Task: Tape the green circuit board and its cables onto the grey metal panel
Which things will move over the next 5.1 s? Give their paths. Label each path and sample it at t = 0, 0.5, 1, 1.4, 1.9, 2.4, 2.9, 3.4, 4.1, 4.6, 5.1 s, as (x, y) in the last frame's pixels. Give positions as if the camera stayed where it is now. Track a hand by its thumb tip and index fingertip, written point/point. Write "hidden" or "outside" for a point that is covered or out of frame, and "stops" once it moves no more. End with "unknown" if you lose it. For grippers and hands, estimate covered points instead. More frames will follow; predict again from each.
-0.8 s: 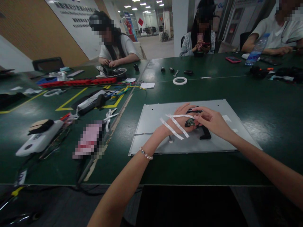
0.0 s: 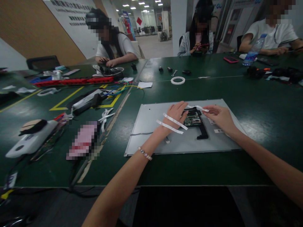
white tape strip: (175, 122) (181, 118) (182, 117) (183, 117) (183, 117) (183, 117) (183, 117) (183, 117) (184, 118) (183, 121) (194, 120)
white tape strip: (170, 127) (175, 124) (175, 121) (176, 121) (176, 120) (176, 121) (176, 120) (176, 121) (176, 121) (176, 126) (174, 127)
left hand: (187, 112)/(188, 105) (190, 108)/(192, 101) (192, 115)/(193, 108) (194, 114)/(194, 108) (194, 114)/(194, 108) (193, 114)/(193, 109) (193, 114)/(193, 108) (194, 115)/(194, 108) (193, 115)/(193, 108) (189, 112)/(190, 102) (186, 111)/(188, 103)
right hand: (203, 114)/(202, 109) (206, 111)/(201, 108) (204, 115)/(201, 113) (206, 114)/(202, 114) (208, 114)/(204, 114) (207, 118)/(204, 119) (208, 118)/(204, 119) (206, 119)/(202, 120) (209, 123)/(209, 127) (196, 127)/(192, 120) (205, 120)/(202, 120)

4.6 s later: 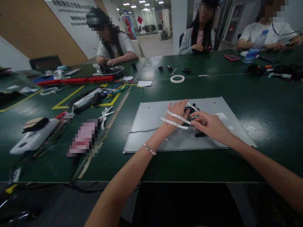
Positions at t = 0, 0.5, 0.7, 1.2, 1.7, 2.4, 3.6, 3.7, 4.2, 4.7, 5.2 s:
white tape strip: (179, 118) (190, 117) (195, 125) (202, 125) (203, 126) (200, 127) stops
white tape strip: (174, 124) (172, 124) (169, 125) (179, 135) (180, 136) (177, 133) (178, 118) (183, 112) (180, 113) (171, 119) (170, 120)
left hand: (188, 110)/(188, 100) (184, 109)/(187, 101) (180, 105)/(185, 97) (198, 127)/(201, 129) (196, 129)/(197, 131) (192, 130)/(192, 132) (175, 108)/(177, 107) (170, 107)/(171, 106) (165, 121)/(168, 116) (165, 122)/(171, 118) (165, 120)/(169, 112)
right hand: (193, 124)/(189, 118) (202, 117)/(199, 117) (206, 122)/(203, 121) (207, 125)/(206, 123) (211, 123)/(214, 120) (210, 125)/(210, 122) (196, 129)/(189, 128) (199, 124)/(193, 121) (190, 121)/(186, 119) (175, 124)/(173, 124) (172, 130)/(170, 129)

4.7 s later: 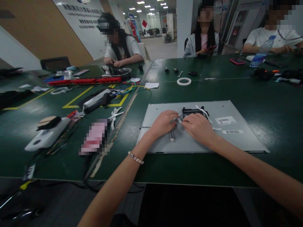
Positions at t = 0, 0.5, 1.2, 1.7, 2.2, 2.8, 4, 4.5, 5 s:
left hand: (175, 122)/(180, 119) (175, 121)/(179, 113) (173, 121)/(179, 116) (173, 121)/(178, 114) (174, 117)/(175, 110) (174, 116)/(176, 111) (176, 116)/(177, 110) (173, 113)/(173, 108) (159, 110)/(160, 105)
right hand: (186, 125)/(183, 125) (182, 130)/(179, 129) (179, 140)/(179, 132) (188, 153)/(184, 143) (230, 118)/(224, 117) (223, 124)/(215, 121) (215, 144)/(213, 128) (217, 144)/(213, 127) (230, 136)/(231, 122)

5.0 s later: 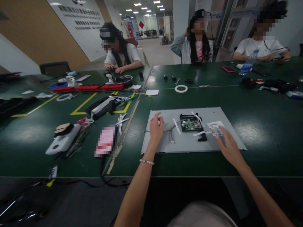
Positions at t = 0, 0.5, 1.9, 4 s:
left hand: (162, 118)/(162, 114) (160, 118)/(163, 119) (168, 122)/(170, 124) (170, 124)/(170, 127)
right hand: (217, 139)/(219, 127) (219, 136)/(219, 129) (210, 134)/(205, 130) unknown

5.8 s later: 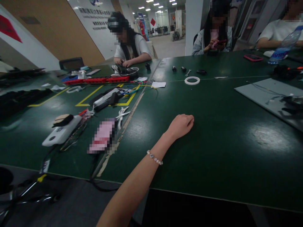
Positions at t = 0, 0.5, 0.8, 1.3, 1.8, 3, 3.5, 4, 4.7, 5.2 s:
green circuit board in black frame with cables: hidden hidden hidden (237, 121) (215, 131) stops
white tape strip: hidden hidden hidden hidden hidden hidden hidden hidden (231, 118) (212, 120)
left hand: (193, 121)/(192, 125) (192, 121)/(192, 124) (193, 120)/(193, 123) (192, 119)/(195, 118) (198, 120)/(199, 110) (204, 135)/(207, 123) (204, 135)/(206, 122) (204, 135)/(207, 122) (204, 135)/(207, 122) (203, 134)/(206, 119)

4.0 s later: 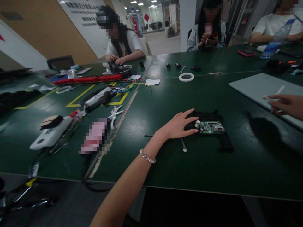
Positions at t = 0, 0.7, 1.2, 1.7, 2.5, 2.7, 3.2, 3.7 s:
white tape strip: hidden (223, 114) (204, 116) (206, 122) (198, 122) (197, 121) (201, 124) (200, 119)
left hand: (197, 132)/(200, 119) (197, 132)/(200, 119) (196, 130)/(199, 116) (195, 118)/(193, 123) (199, 123)/(192, 126) (199, 124)/(194, 122) (200, 126)/(199, 128) (195, 118)/(196, 123)

